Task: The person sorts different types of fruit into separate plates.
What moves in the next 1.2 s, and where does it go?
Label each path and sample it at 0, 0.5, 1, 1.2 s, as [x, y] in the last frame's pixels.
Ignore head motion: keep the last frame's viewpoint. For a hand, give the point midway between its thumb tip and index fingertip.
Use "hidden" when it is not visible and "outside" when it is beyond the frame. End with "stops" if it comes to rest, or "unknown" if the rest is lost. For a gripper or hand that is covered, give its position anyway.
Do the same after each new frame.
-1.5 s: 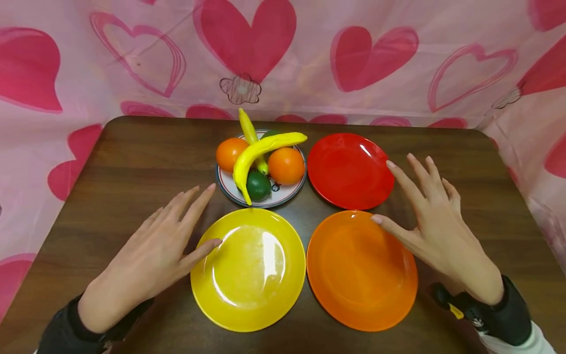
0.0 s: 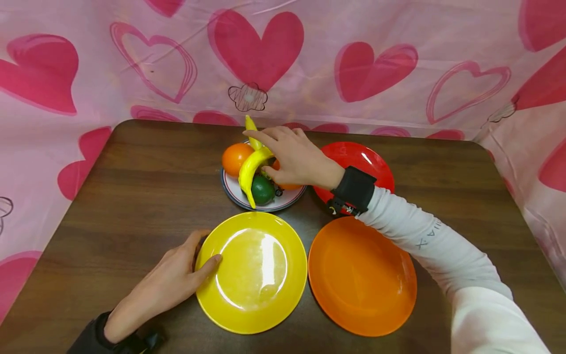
long yellow banana: [263, 154] [260, 154] [261, 143] [258, 147]
right hand: [250, 152] [246, 153] [251, 141] [247, 147]

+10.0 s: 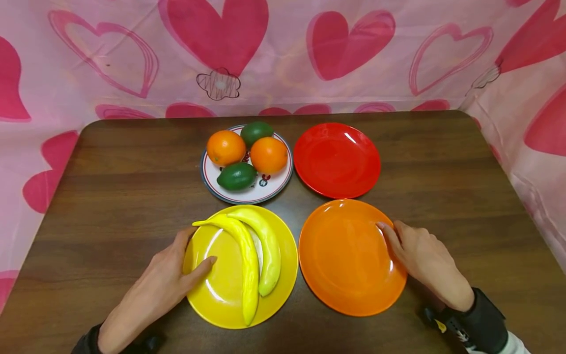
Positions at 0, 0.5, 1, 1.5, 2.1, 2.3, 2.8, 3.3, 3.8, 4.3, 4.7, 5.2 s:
orange: [269, 155] [269, 155] [269, 155] [269, 155] [274, 155] [275, 155] [276, 157] [279, 156] [313, 165] [356, 213] [368, 243] [366, 246]
left hand: [199, 246] [182, 228] [229, 184] [269, 154] [282, 156] [283, 156] [284, 157] [287, 156] [323, 168] [369, 219] [380, 249] [381, 257]

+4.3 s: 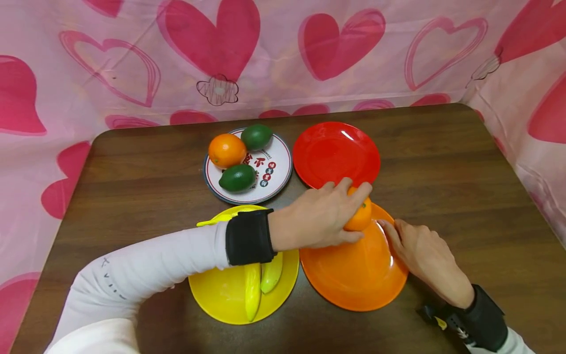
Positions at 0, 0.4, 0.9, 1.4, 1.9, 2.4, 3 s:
orange: [353, 209] [366, 239] [365, 242] [357, 238] [351, 240] stops
left hand: [363, 215] [375, 244] [376, 252] [373, 239] [314, 185] [234, 142] [232, 143]

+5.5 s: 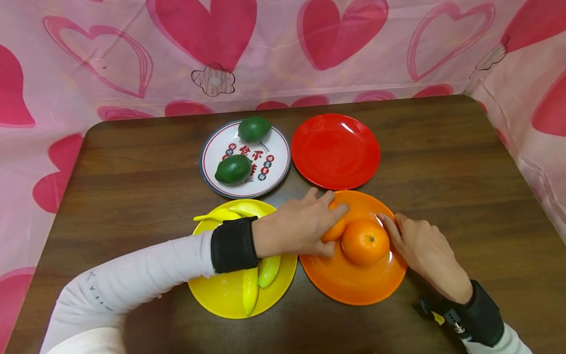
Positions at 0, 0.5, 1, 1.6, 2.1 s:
left hand: [337, 230] [343, 233] [348, 236] [347, 236] [341, 218]
right hand: [388, 228] [387, 230] [388, 230] [384, 157] [367, 139]

